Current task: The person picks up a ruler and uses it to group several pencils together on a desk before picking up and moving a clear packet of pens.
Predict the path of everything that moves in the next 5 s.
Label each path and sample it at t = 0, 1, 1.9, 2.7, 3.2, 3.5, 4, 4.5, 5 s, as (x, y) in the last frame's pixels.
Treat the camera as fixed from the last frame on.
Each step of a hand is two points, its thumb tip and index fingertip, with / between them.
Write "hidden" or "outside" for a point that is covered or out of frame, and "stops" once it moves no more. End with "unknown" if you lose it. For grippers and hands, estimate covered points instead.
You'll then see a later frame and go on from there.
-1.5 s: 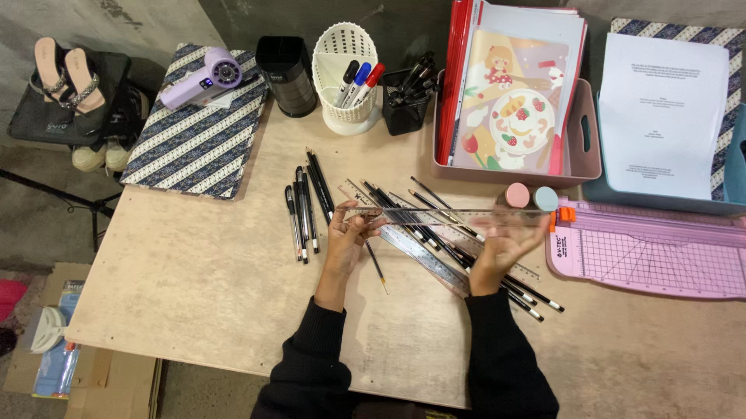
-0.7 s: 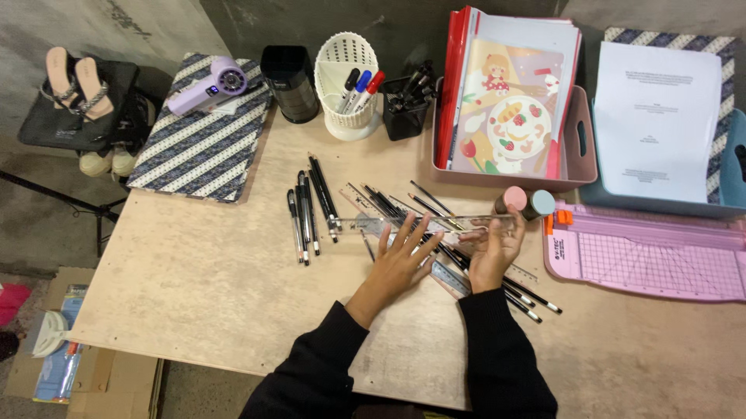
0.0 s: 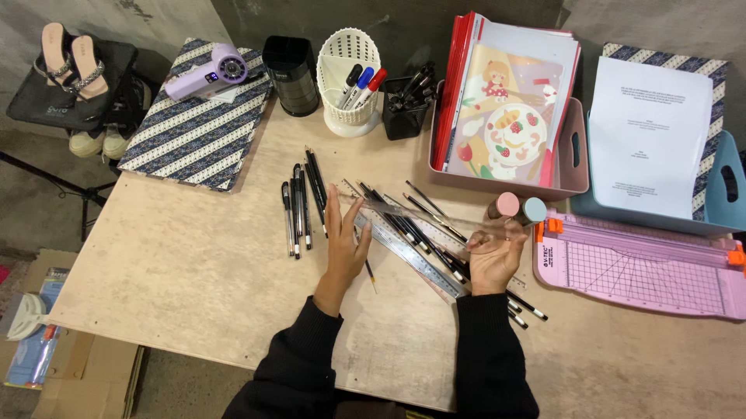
clear plastic ruler: (434, 218) (435, 217) (437, 227) (434, 215) (437, 215) (440, 209) (440, 218) (424, 226) (414, 226)
left hand: (369, 221)/(361, 198) (348, 215)/(353, 198) (380, 230)/(375, 220) (365, 220)/(362, 214) (348, 214)/(352, 209) (347, 212)/(350, 204) (360, 217)/(358, 198) (342, 213)/(330, 201) (409, 249)/(423, 221)
right hand: (523, 236)/(507, 228) (513, 223)/(507, 220) (528, 233)/(506, 239) (426, 243)/(492, 239) (422, 234)/(443, 205) (426, 231)/(466, 204) (415, 237)/(433, 207) (444, 232)/(441, 215) (426, 234)/(439, 220)

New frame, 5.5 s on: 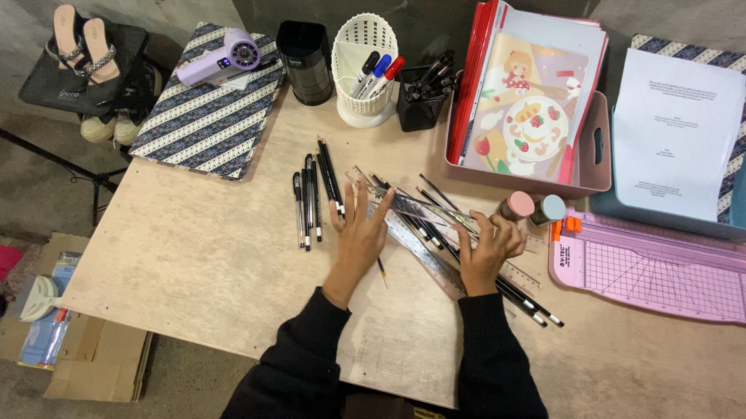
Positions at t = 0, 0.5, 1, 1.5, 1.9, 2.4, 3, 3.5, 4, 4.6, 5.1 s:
clear plastic ruler: (441, 215) (436, 219) (441, 218) (441, 222) (437, 224) (436, 228) (438, 222) (430, 221) (409, 237) (399, 221) (396, 217)
left hand: (383, 221)/(390, 191) (414, 240)/(432, 213) (384, 221)/(380, 195) (381, 217)/(383, 180) (411, 237)/(421, 209) (387, 221)/(395, 194) (392, 219)/(398, 199) (377, 213)/(374, 178) (418, 249)/(416, 211) (393, 230)/(389, 215) (392, 227)/(386, 213)
right hand: (455, 228)/(473, 216) (443, 232)/(457, 216) (455, 228)/(465, 219) (453, 230)/(460, 222) (450, 229)/(456, 221) (445, 240)/(457, 224) (452, 229)/(462, 226) (480, 226)/(491, 237) (446, 232)/(457, 240) (402, 249)/(416, 215) (413, 242)/(437, 212)

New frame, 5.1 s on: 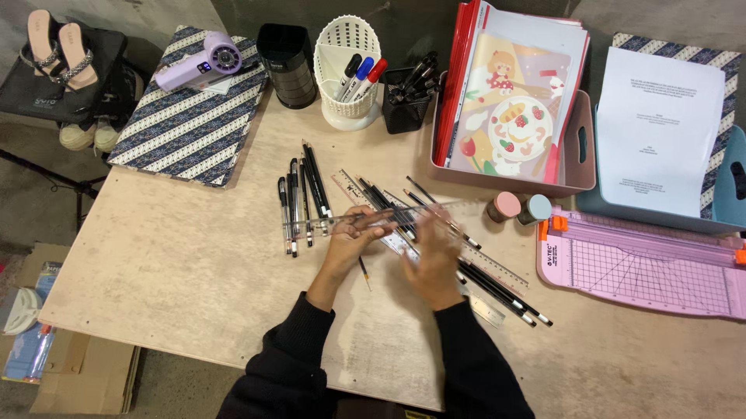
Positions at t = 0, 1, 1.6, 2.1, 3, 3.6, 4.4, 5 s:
clear plastic ruler: (385, 219) (374, 226) (386, 226) (386, 222) (389, 226) (378, 236) (376, 230) (360, 246)
left hand: (381, 230)/(374, 215) (361, 220)/(368, 212) (369, 223)/(371, 218) (364, 218)/(367, 213) (365, 220)/(368, 218) (356, 227)/(367, 233) (355, 224)/(371, 227) (396, 256)/(401, 231)
right hand: (402, 244)/(425, 213) (453, 234)/(448, 230) (393, 249)/(398, 218) (403, 245)/(422, 216) (407, 239)/(411, 212) (433, 231)/(442, 228) (412, 240)/(427, 213) (403, 250)/(409, 229)

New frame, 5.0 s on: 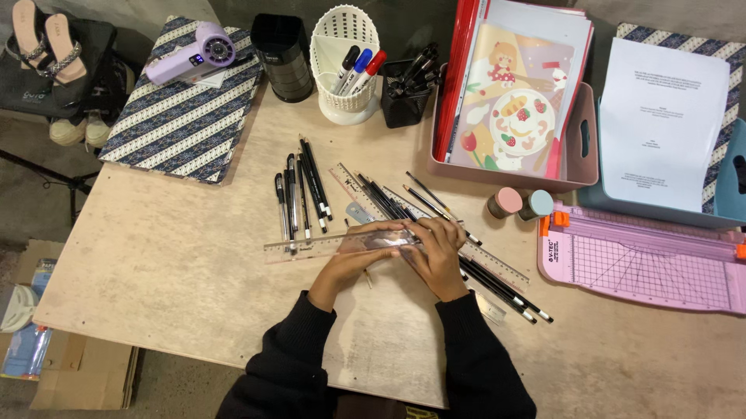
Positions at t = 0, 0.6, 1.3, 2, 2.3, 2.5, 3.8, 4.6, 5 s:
clear plastic ruler: (360, 243) (393, 221) (397, 226) (376, 233) (376, 229) (370, 221) (396, 229) (394, 224) (385, 224)
left hand: (398, 254)/(403, 227) (339, 230)/(329, 200) (311, 230)/(324, 225) (385, 248)/(387, 215) (373, 241)/(376, 220) (360, 233)/(362, 214) (370, 241)/(372, 219) stops
right hand: (405, 247)/(410, 225) (444, 231)/(454, 210) (445, 235)/(454, 213) (415, 242)/(423, 222) (416, 242)/(444, 218) (426, 238)/(494, 229) (493, 249)/(492, 220) (486, 230)/(496, 218) (504, 227)/(503, 225)

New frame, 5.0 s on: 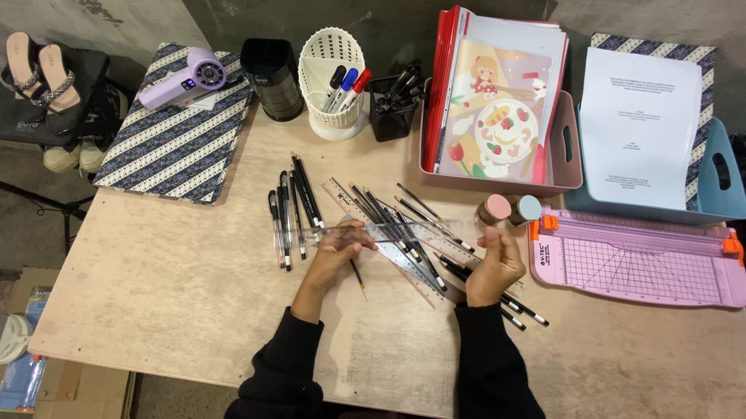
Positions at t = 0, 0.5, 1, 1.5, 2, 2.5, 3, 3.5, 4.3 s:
clear plastic ruler: (375, 233) (398, 262) (378, 249) (382, 240) (368, 235) (400, 250) (430, 241) stops
left hand: (361, 247)/(363, 225) (378, 272)/(385, 249) (370, 260)/(373, 238) (366, 256)/(369, 232) (347, 242)/(353, 222) (382, 261)/(385, 237) (351, 239)/(355, 216) (337, 234)/(334, 205) (330, 226)/(333, 200)
right hand: (491, 231)/(489, 229) (388, 290)/(390, 258) (417, 265)/(419, 243) (474, 242)/(482, 218) (519, 235)/(500, 234) (425, 249)/(418, 246) (465, 235)/(455, 241) stops

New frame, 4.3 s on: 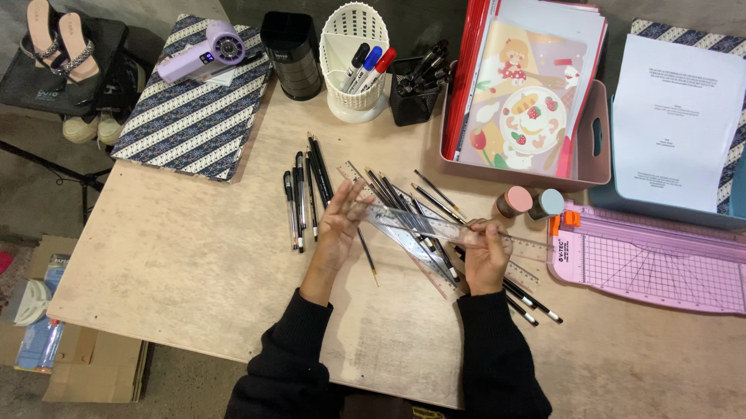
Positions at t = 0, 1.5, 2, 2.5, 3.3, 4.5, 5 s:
clear plastic ruler: (449, 233) (445, 232) (416, 236) (404, 217) (390, 202) (397, 216) (400, 207)
left hand: (345, 214)/(349, 187) (325, 210)/(343, 184) (393, 243)/(398, 220) (373, 223)/(375, 203) (360, 216)/(361, 195) (379, 228)/(380, 209) (375, 220)/(375, 203)
right hand: (491, 227)/(478, 233) (490, 226)/(476, 232) (445, 235)/(432, 234) (525, 222)/(518, 212) (433, 229)/(473, 198) (395, 246)/(412, 211) (441, 227)/(471, 198)

